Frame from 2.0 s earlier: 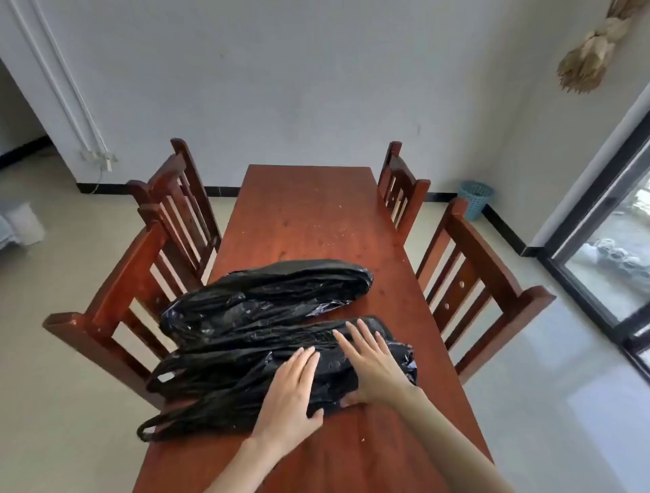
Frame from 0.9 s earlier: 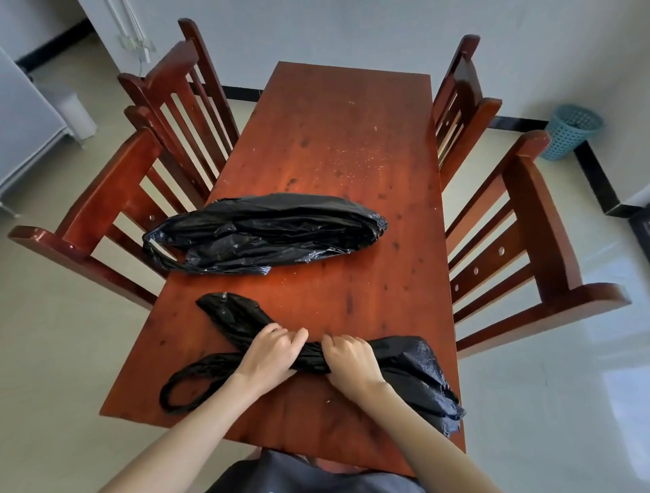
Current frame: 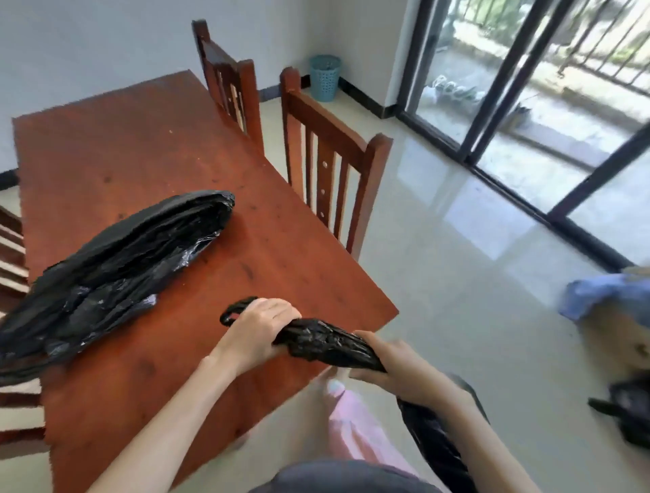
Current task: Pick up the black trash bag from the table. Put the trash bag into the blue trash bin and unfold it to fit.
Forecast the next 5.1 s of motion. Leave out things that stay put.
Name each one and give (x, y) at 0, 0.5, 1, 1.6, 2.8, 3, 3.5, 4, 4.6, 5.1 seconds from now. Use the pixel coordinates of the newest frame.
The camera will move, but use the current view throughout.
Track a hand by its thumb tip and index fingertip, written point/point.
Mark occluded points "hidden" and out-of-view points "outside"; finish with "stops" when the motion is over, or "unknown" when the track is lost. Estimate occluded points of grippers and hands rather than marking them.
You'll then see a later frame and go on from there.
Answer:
black plastic trash bag: (366, 354) (595, 479) (636, 408) (593, 220) (408, 53) (382, 43) (330, 14) (313, 5) (311, 6) (323, 12)
left hand: (289, 338)/(297, 320) (467, 399)/(472, 373) (527, 364)/(535, 345) (525, 177)/(525, 164) (375, 43)/(373, 38) (352, 43)/(352, 32) (301, 11)/(301, 4) outside (303, 4)/(307, 3) (320, 15)/(323, 10)
right hand: (346, 367)/(343, 334) (590, 484)/(592, 455) (627, 413)/(623, 380) (588, 223)/(584, 207) (408, 55)/(401, 51) (382, 45)/(376, 42) (328, 15)/(325, 12) (310, 5)/(312, 3) (308, 5)/(311, 9) (320, 14)/(322, 13)

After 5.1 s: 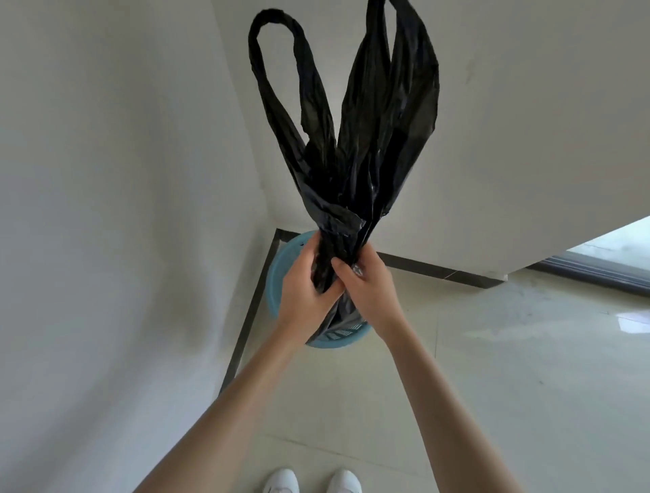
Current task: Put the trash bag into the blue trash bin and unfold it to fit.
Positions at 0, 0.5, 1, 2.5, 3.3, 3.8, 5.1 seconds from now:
black plastic trash bag: (340, 239) (332, 274) (335, 277) (326, 302) (321, 313) stops
left hand: (349, 272)/(331, 228) (330, 295)/(326, 266) (325, 280)/(328, 273) (314, 311)/(311, 308) (334, 357)/(337, 338) (293, 339)/(312, 331) (308, 349)/(309, 337)
right hand: (334, 260)/(334, 241) (330, 292)/(333, 277) (343, 288)/(345, 280) (368, 314)/(373, 320) (333, 373)/(331, 355) (358, 353)/(354, 344) (384, 316)/(378, 317)

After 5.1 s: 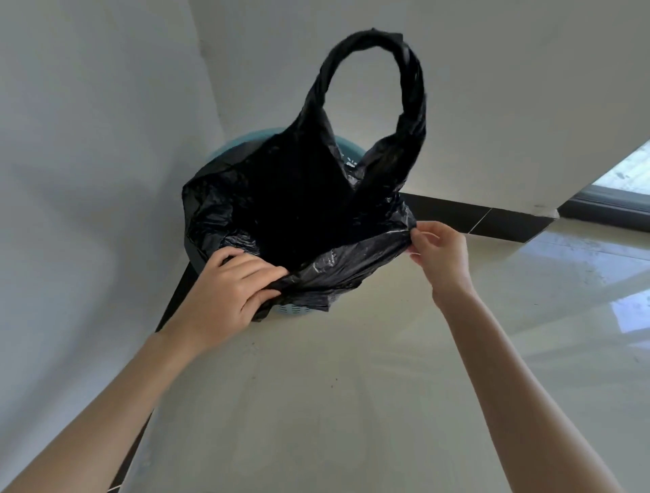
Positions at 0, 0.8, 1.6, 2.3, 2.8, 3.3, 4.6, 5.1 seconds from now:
black plastic trash bag: (300, 219) (286, 206) (299, 215) (296, 216) (291, 207) (294, 225) (300, 236) (305, 233)
left hand: (282, 283)/(283, 270) (227, 276)/(264, 268) (296, 304)/(316, 290) (278, 286)/(276, 285) (350, 286)/(342, 240) (276, 293)/(300, 281) (275, 316)/(301, 285) (357, 321)/(359, 299)
right hand: (413, 231)/(404, 230) (363, 258)/(351, 254) (376, 269)/(354, 256) (407, 275)/(389, 273) (397, 282)/(368, 266) (364, 296)/(355, 269) (381, 274)/(388, 284) (394, 303)/(379, 310)

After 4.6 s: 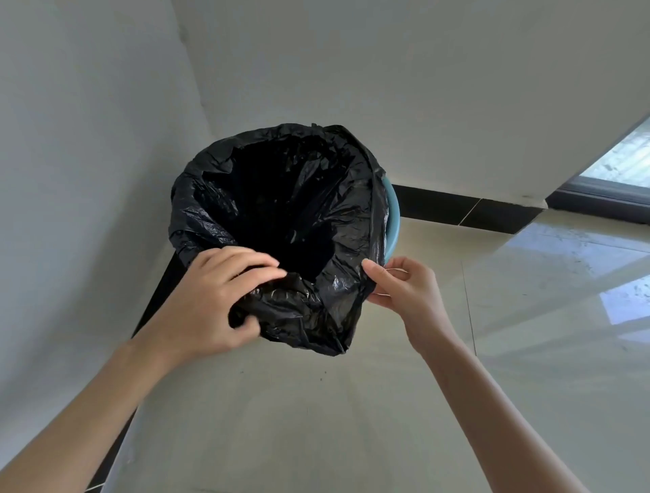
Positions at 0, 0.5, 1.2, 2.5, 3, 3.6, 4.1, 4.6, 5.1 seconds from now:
black plastic trash bag: (282, 224) (284, 220) (297, 210) (294, 222) (296, 228) (298, 230) (299, 223) (299, 197) (301, 204)
left hand: (257, 305)/(283, 274) (341, 310)/(344, 287) (308, 308)/(311, 278) (245, 328)/(258, 317) (258, 263)/(263, 261) (260, 228)/(246, 190) (271, 237)/(275, 212) (280, 236)/(280, 216) (275, 190)/(265, 176)
right hand: (365, 261)/(373, 272) (380, 291)/(364, 298) (361, 282)/(366, 269) (392, 305)/(375, 306) (401, 237)/(374, 229) (346, 213)/(343, 188) (315, 255)/(315, 234) (306, 244)/(310, 215) (324, 171)/(331, 158)

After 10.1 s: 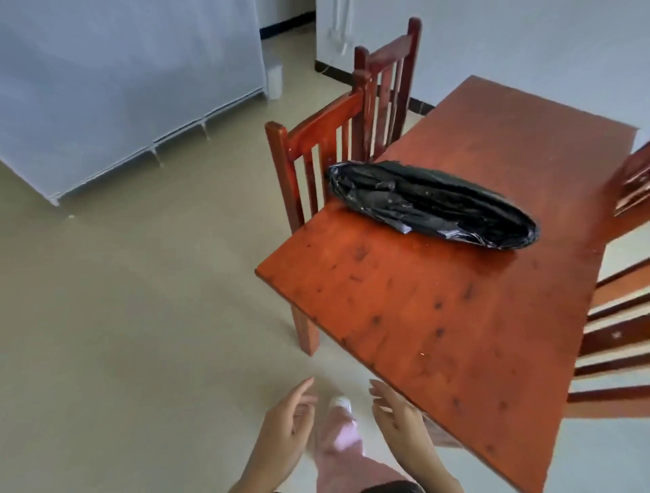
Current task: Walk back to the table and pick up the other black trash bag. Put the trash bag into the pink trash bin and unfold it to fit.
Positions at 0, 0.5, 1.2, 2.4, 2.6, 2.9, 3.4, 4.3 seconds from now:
black plastic trash bag: (429, 205) (429, 205) (414, 229) (400, 282) (397, 282) (398, 276) (392, 269) (239, 379)
left hand: (313, 406)/(316, 380) (369, 244)/(380, 230) (401, 245)/(430, 194) (365, 294)/(397, 255) (352, 272)/(374, 262) (376, 250)/(388, 253) (348, 250)/(370, 231) (160, 486)/(142, 455)
right hand: (372, 406)/(363, 386) (406, 247)/(414, 223) (396, 251)/(425, 224) (430, 303)/(427, 305) (434, 322)/(430, 301) (383, 277)/(420, 248) (382, 255)/(394, 241) (223, 389)/(204, 365)

